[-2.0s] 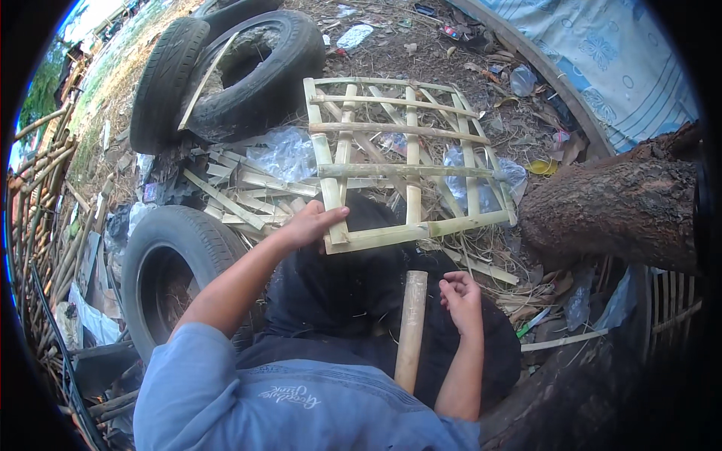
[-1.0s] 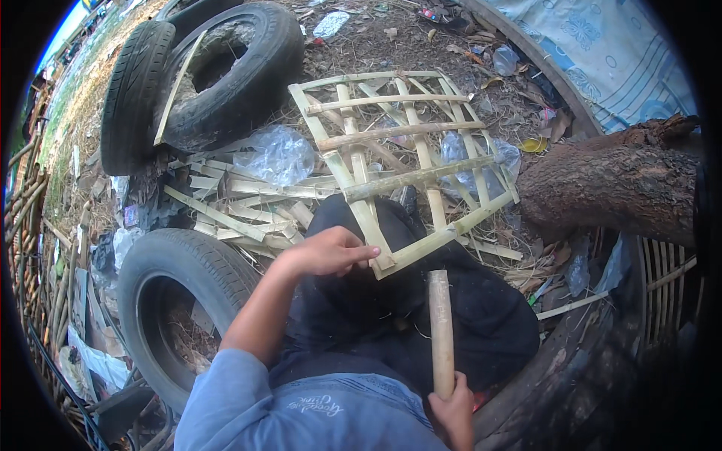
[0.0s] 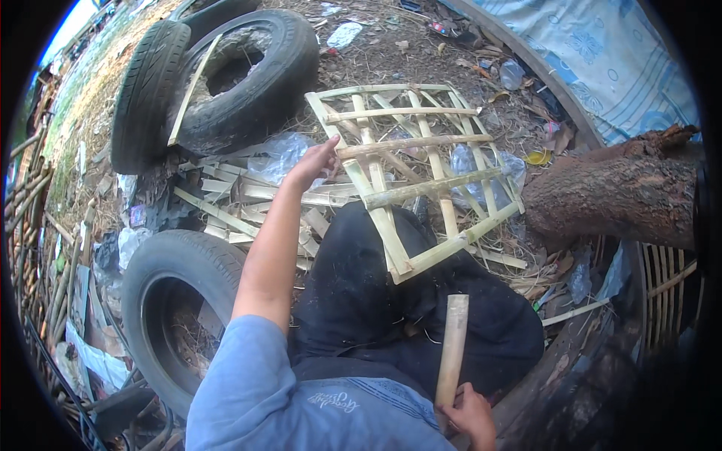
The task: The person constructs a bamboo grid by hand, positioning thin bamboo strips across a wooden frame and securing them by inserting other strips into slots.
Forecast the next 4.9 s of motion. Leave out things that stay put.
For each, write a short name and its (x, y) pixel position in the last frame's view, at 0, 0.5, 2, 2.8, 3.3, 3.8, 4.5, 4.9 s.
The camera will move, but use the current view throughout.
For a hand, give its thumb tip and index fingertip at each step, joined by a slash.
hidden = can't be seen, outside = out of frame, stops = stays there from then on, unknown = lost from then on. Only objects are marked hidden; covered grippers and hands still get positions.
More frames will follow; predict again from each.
bamboo lattice panel: (412, 163) (425, 152) (425, 170) (427, 181) (421, 174) (419, 178) (427, 175) (422, 181)
thick bamboo stick: (452, 355) (438, 345) (438, 345) (446, 371) (554, 284) (502, 312) (556, 296) (527, 299)
left hand: (337, 137)/(337, 157) (358, 129)/(359, 143) (403, 228)/(390, 250) (402, 226)/(397, 248) (414, 230)/(403, 253) (409, 235)/(399, 262) (404, 230)/(396, 266) (402, 232)/(398, 265)
right hand: (440, 407)/(462, 393) (479, 276)/(458, 271) (552, 255)/(544, 249) (420, 422)/(440, 405) (522, 377)/(560, 344) (502, 382)/(533, 346) (527, 374)/(567, 342) (516, 376)/(549, 340)

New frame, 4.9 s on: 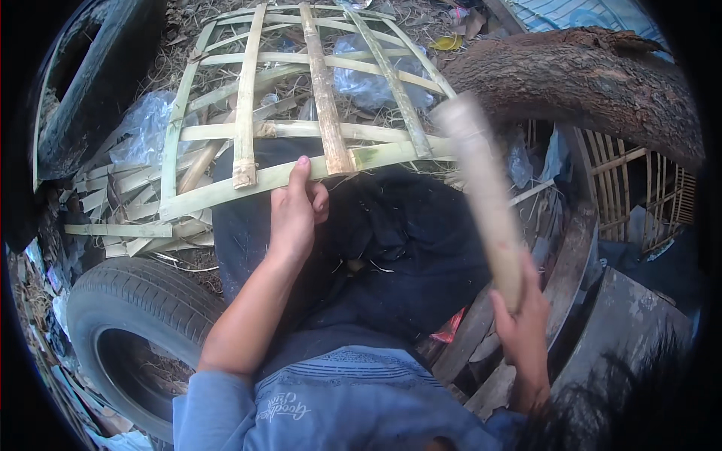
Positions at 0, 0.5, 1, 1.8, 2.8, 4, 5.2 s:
bamboo lattice panel: (314, 90) (313, 87) (309, 82) (308, 94) (315, 94) (297, 89) (306, 77)
thick bamboo stick: (490, 209) (504, 201) (475, 211) (458, 238) (455, 235) (464, 234) (406, 303)
left hand: (305, 162)/(314, 205) (384, 202)/(383, 218) (391, 150)/(394, 180) (385, 161)/(391, 177) (379, 160)/(391, 185) (393, 159)/(391, 194) (182, 148)/(186, 154)
right hand: (497, 294)/(525, 249) (502, 291)/(529, 245) (487, 303)/(508, 258) (452, 316)/(473, 279) (446, 313)/(475, 282) (449, 314)/(472, 279) (438, 303)/(443, 280)

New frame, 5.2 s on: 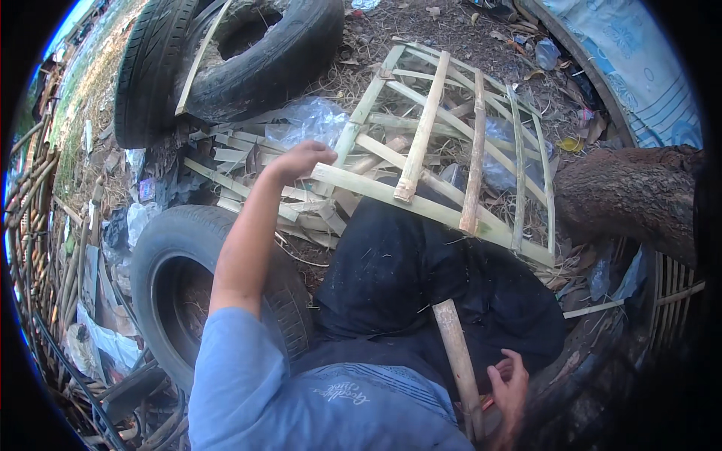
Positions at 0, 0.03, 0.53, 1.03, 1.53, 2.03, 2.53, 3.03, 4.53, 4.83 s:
bamboo lattice panel: (453, 141) (453, 137) (475, 126) (485, 129) (480, 129) (497, 127) (511, 178) (484, 178) (486, 33) (494, 18)
left hand: (336, 156)/(335, 163) (333, 149)/(333, 156) (360, 92)/(359, 104) (372, 97)/(365, 108) (355, 125)/(356, 120) (360, 101)/(369, 106) (386, 209)/(397, 207) (401, 221)/(408, 219) (461, 57)/(438, 11) (476, 28)/outside
right hand: (487, 373)/(500, 355) (488, 369)/(501, 351) (442, 297)/(465, 268) (393, 198)/(393, 160) (377, 202)/(372, 179) (402, 163)/(398, 129) (452, 263)/(446, 245) (423, 285)/(426, 260) (517, 41)/(513, 15) (535, 10)/outside

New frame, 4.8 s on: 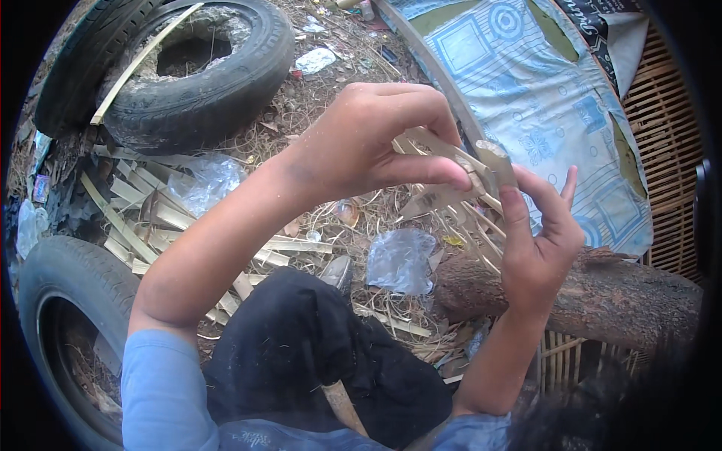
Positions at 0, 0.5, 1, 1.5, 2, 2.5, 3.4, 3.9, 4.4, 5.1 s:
bamboo lattice panel: (463, 186) (461, 188) (443, 197) (437, 175) (428, 173) (412, 167) (444, 143) (475, 151) (465, 149) (501, 167)
left hand: (447, 197)/(442, 139) (445, 198)/(437, 141) (404, 277)/(406, 208) (423, 243)/(418, 166) (417, 239)/(414, 161) (400, 235)/(397, 161) (438, 170)/(393, 154) (431, 177)/(385, 137) (414, 184)/(359, 118) (392, 168)/(356, 124)
right hand: (499, 186)/(499, 172) (501, 189)/(502, 175) (512, 173)/(511, 166) (465, 188)/(471, 182) (458, 179)/(465, 174) (439, 167)/(447, 164) (440, 129)/(447, 122) (429, 137)/(456, 139) (421, 141)/(448, 137) (425, 131)/(442, 124)

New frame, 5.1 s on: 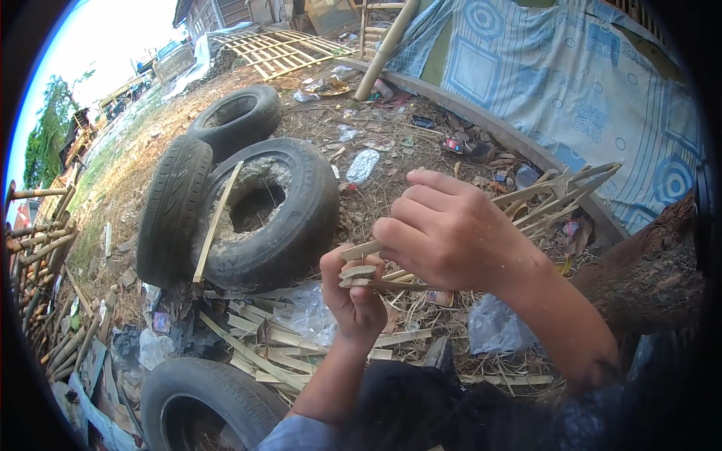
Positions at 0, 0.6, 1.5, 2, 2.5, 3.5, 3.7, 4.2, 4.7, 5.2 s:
bamboo lattice panel: (491, 231) (515, 273) (572, 351) (562, 352) (572, 352) (561, 348) (552, 348) (546, 347) (518, 366) (517, 373)
left hand: (360, 297)/(355, 256) (377, 353)/(371, 293) (486, 448)/(473, 394) (480, 442)/(480, 398) outside/(487, 411) outside/(480, 414) outside/(473, 413) outside/(457, 425) outside outside
right hand: (389, 249)/(400, 236) (413, 355)/(417, 329) outside/(502, 420) (455, 450)/(496, 422) (449, 450)/(503, 420) (447, 435)/(487, 420) (447, 435)/(484, 420) (435, 436)/(466, 421) (434, 441)/(467, 422) outside/(533, 442)

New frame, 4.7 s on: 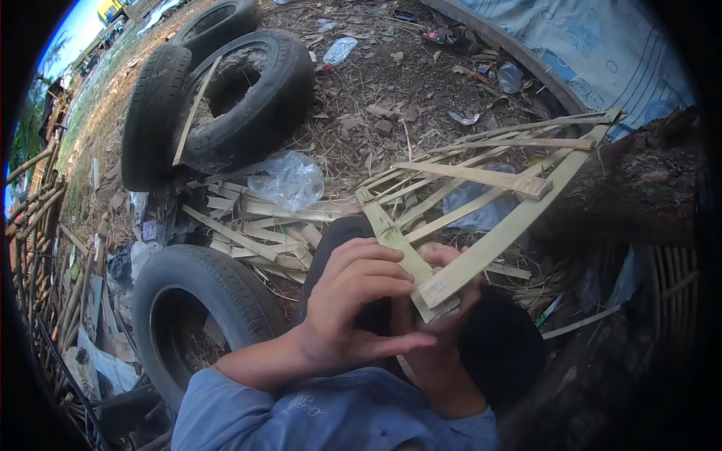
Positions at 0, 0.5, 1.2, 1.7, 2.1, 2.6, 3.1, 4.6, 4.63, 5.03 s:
bamboo lattice panel: (479, 186) (479, 195) (461, 197) (454, 187) (450, 163) (443, 141) (481, 134) outside outside (392, 34)
left hand: (428, 340)/(412, 286) (437, 322)/(444, 294) (426, 311)/(442, 298) (428, 306)/(436, 287) (439, 267)/(444, 233) (439, 235)/(436, 159) (476, 184)/(471, 106) outside outside (424, 48)/(412, 26)
right hand: (392, 285)/(428, 259) (452, 325)/(509, 297) (461, 304)/(457, 295) (445, 301)/(456, 281) (443, 261)/(463, 216) (441, 218)/(458, 162) (481, 177)/(494, 120) (493, 266)/(520, 231) (493, 269)/(521, 233) (496, 304)/(523, 273)

